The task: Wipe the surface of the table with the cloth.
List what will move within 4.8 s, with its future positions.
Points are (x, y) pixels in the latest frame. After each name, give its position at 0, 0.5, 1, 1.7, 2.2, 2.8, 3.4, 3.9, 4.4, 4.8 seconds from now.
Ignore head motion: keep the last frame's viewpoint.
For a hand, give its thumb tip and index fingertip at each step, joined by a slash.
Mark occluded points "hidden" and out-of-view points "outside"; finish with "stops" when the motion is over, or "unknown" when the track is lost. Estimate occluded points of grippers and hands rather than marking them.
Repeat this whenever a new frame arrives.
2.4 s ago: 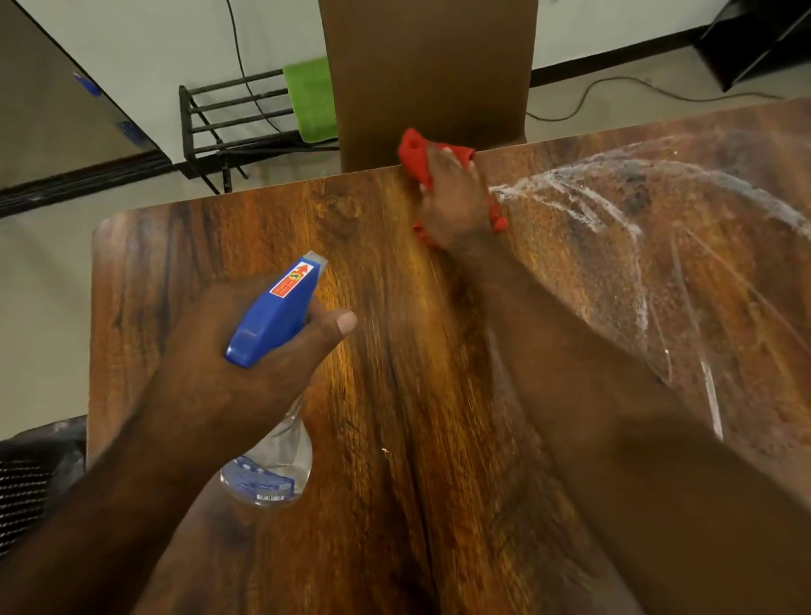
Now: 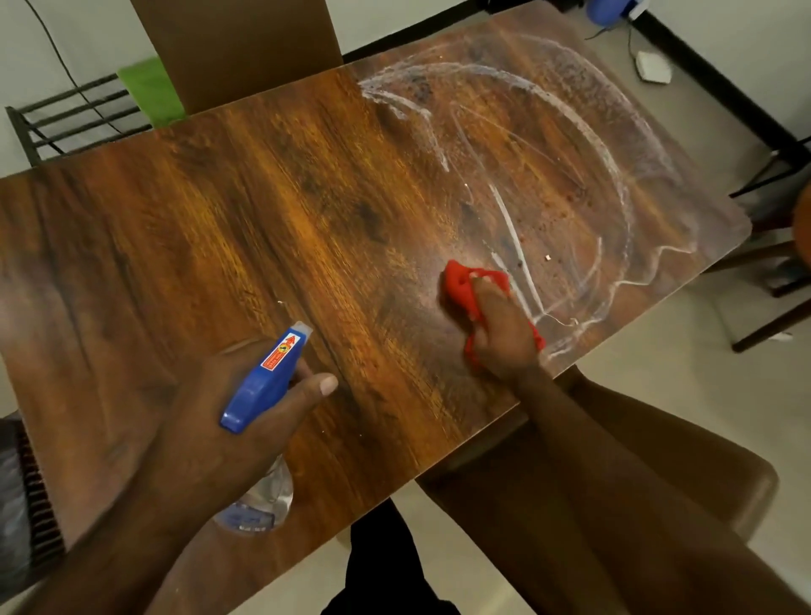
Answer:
red cloth: hidden hidden (320, 477) (325, 310) (263, 414) (387, 460) (526, 369) (620, 291) (587, 291) (494, 352)
clear spray bottle with blue head: (260, 399) (229, 498) outside (160, 540) (81, 583) (244, 565) (519, 454) (537, 444) (520, 427) (509, 409)

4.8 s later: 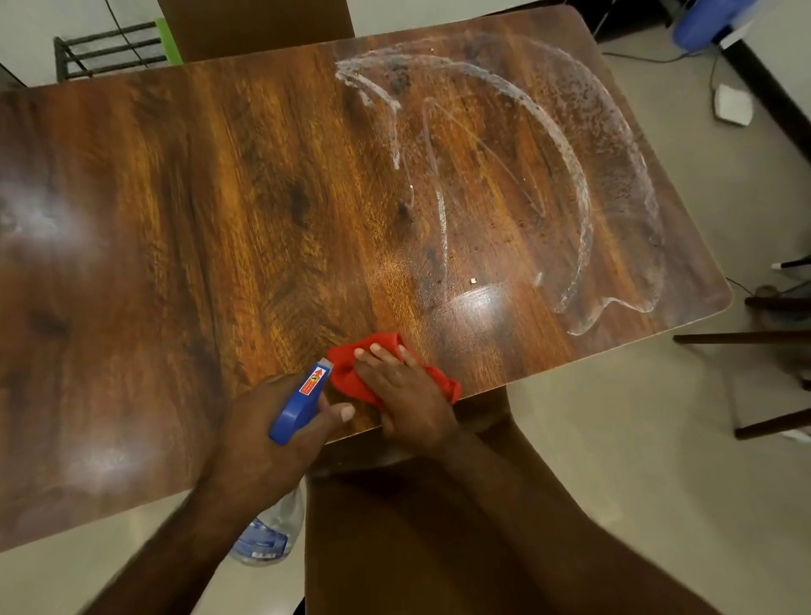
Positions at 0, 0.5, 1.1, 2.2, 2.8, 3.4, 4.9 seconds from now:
red cloth: (374, 363) (380, 323) (357, 289) (526, 282) (577, 310) (568, 345) (693, 281)
clear spray bottle with blue head: (291, 420) (274, 372) (242, 323) (377, 367) (523, 390) (544, 398) (695, 318)
left hand: (348, 400)/(321, 418) (326, 359)/(306, 372) (299, 311)/(267, 337) (449, 350)/(408, 368) (585, 377)/(542, 382) (603, 393)/(553, 410) (748, 304)/(683, 333)
right hand: (381, 405)/(358, 356) (370, 362)/(367, 310) (343, 322)/(348, 277) (520, 301)/(526, 263) (581, 344)/(580, 291) (582, 383)/(567, 332) (692, 316)/(688, 265)

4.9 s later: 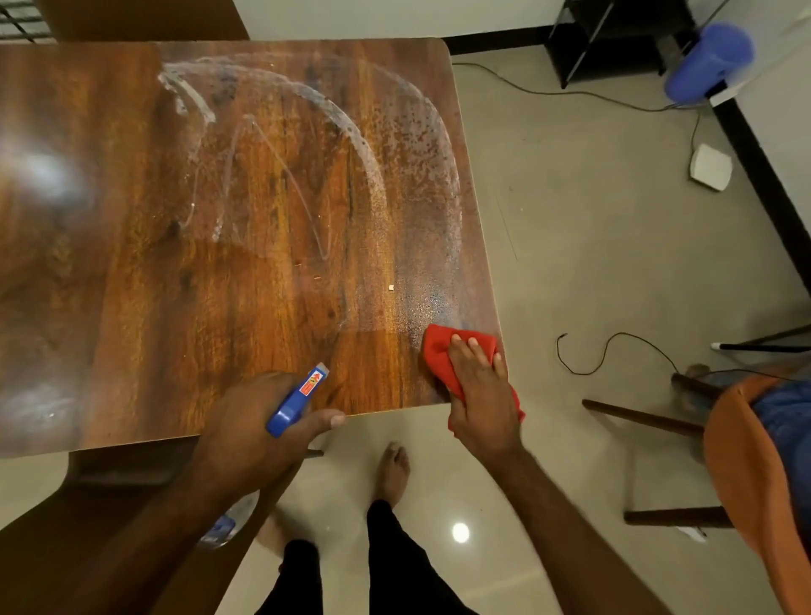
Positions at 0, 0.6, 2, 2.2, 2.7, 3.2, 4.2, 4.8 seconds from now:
red cloth: (459, 358) (308, 319) (388, 242) (371, 346) (431, 241) (451, 226) (341, 167) (274, 178)
clear spray bottle with blue head: (286, 415) (210, 408) (248, 378) (258, 345) (281, 305) (257, 295) (85, 265) (49, 284)
left hand: (334, 411)/(302, 426) (281, 386)/(253, 398) (300, 364)/(288, 376) (307, 324)/(296, 342) (328, 296)/(316, 310) (306, 286)/(292, 297) (148, 244)/(138, 252) (110, 254)/(103, 269)
right hand: (454, 396)/(453, 340) (307, 351)/(285, 310) (396, 270)/(379, 226) (384, 382)/(352, 342) (428, 267)/(431, 223) (444, 252)/(448, 209) (347, 187)/(338, 148) (281, 201)/(269, 160)

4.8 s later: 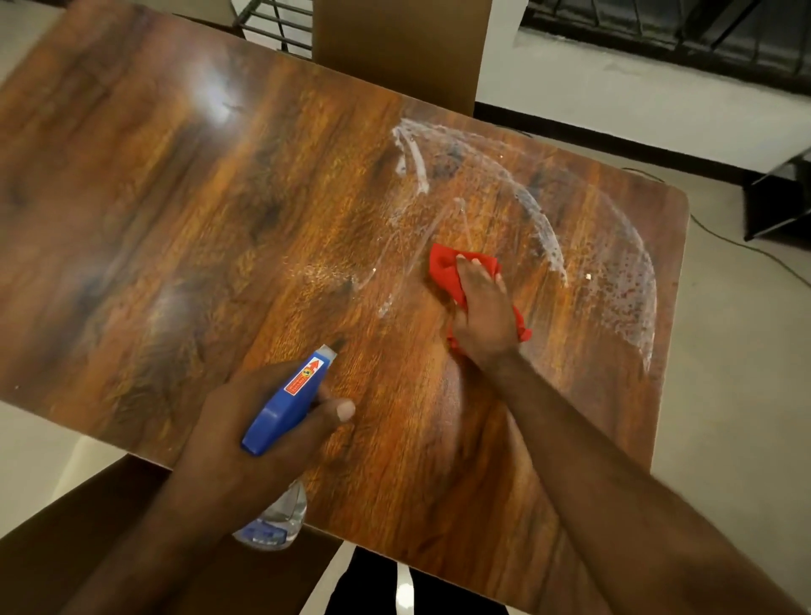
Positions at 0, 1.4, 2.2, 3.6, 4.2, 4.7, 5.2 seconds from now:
red cloth: (463, 279) (424, 182) (465, 235) (603, 398) (643, 279) (627, 350) (685, 232)
clear spray bottle with blue head: (279, 420) (293, 316) (371, 325) (572, 407) (657, 395) (653, 346) (658, 348)
left hand: (344, 407)/(328, 414) (349, 308)/(334, 300) (434, 317)/(409, 332) (659, 427)/(583, 420) (716, 403)/(689, 396) (684, 336)/(668, 358) (701, 344)/(674, 350)
right hand: (459, 304)/(466, 259) (417, 198)/(429, 159) (465, 262)/(471, 218) (590, 423)/(615, 374) (644, 303)/(648, 262) (624, 383)/(634, 332) (680, 243)/(683, 216)

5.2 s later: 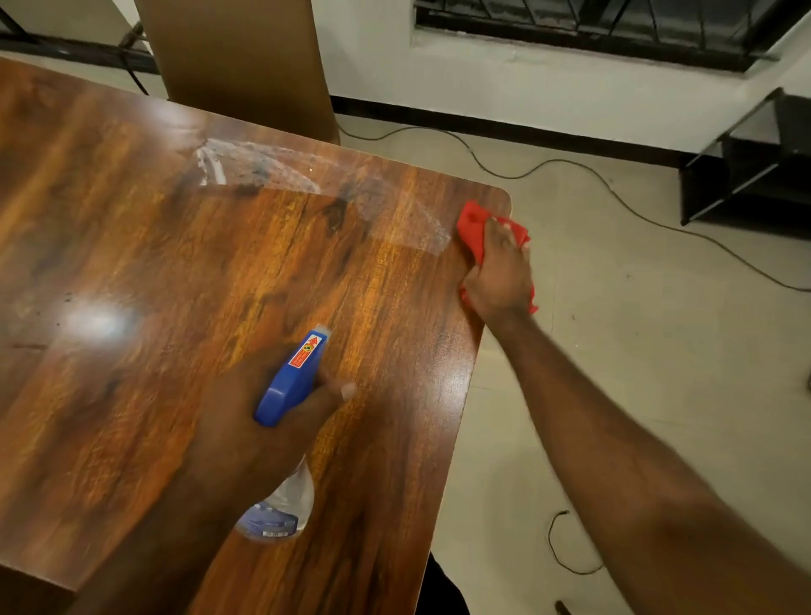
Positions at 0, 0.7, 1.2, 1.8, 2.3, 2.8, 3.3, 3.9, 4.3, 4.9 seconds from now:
red cloth: (488, 240) (369, 310) (457, 191) (356, 181) (366, 154) (385, 202) (293, 232) (263, 179) (241, 132) (170, 205)
clear spray bottle with blue head: (285, 396) (263, 354) (267, 325) (276, 307) (272, 306) (243, 296) (197, 249) (166, 199) (157, 193) (137, 167)
left hand: (345, 387)/(323, 394) (326, 339)/(302, 350) (316, 306)/(292, 329) (324, 293)/(300, 306) (320, 277)/(294, 309) (284, 262)/(262, 299) (240, 218)/(226, 247) (200, 155)/(200, 200) (193, 163)/(189, 187) (174, 128)/(167, 158)
right hand: (475, 252)/(493, 222) (370, 344)/(346, 296) (459, 212)/(454, 176) (356, 211)/(341, 168) (372, 176)/(357, 137) (401, 227)/(373, 187) (314, 255)/(275, 232) (285, 209)/(242, 174) (255, 147)/(225, 113) (205, 214)/(150, 196)

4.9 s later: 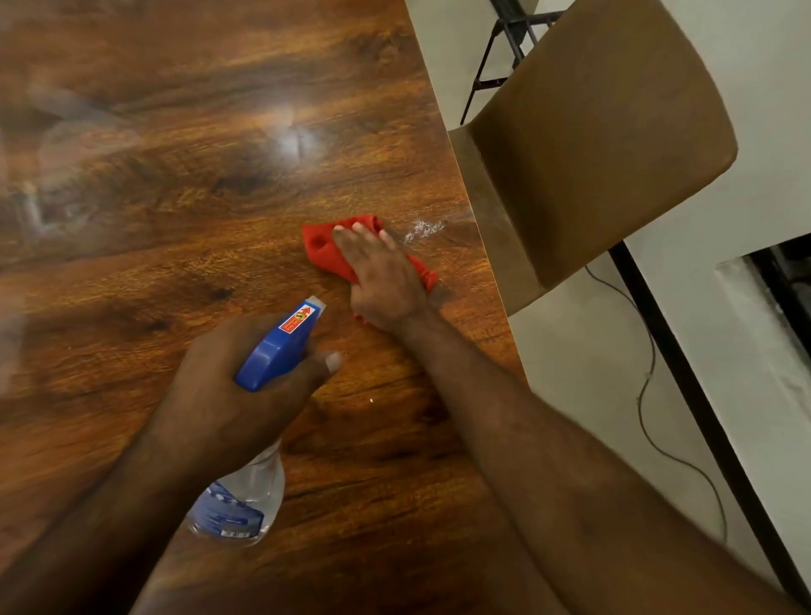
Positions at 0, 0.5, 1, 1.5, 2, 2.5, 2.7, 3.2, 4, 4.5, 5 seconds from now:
red cloth: (347, 249) (456, 220) (477, 304) (328, 433) (114, 590) outside outside outside (717, 562) (528, 576) (573, 591)
clear spray bottle with blue head: (270, 361) (271, 409) (243, 549) outside outside outside outside outside outside outside outside
left hand: (346, 352)/(313, 360) (344, 396)/(307, 412) (327, 531)/(287, 549) outside outside outside outside outside outside outside outside
right hand: (360, 281)/(344, 227) (440, 237)/(464, 195) (476, 333)/(478, 284) (343, 479)/(319, 416) outside/(95, 578) outside outside outside (732, 584)/(712, 532) (548, 604)/(515, 578) outside/(579, 576)

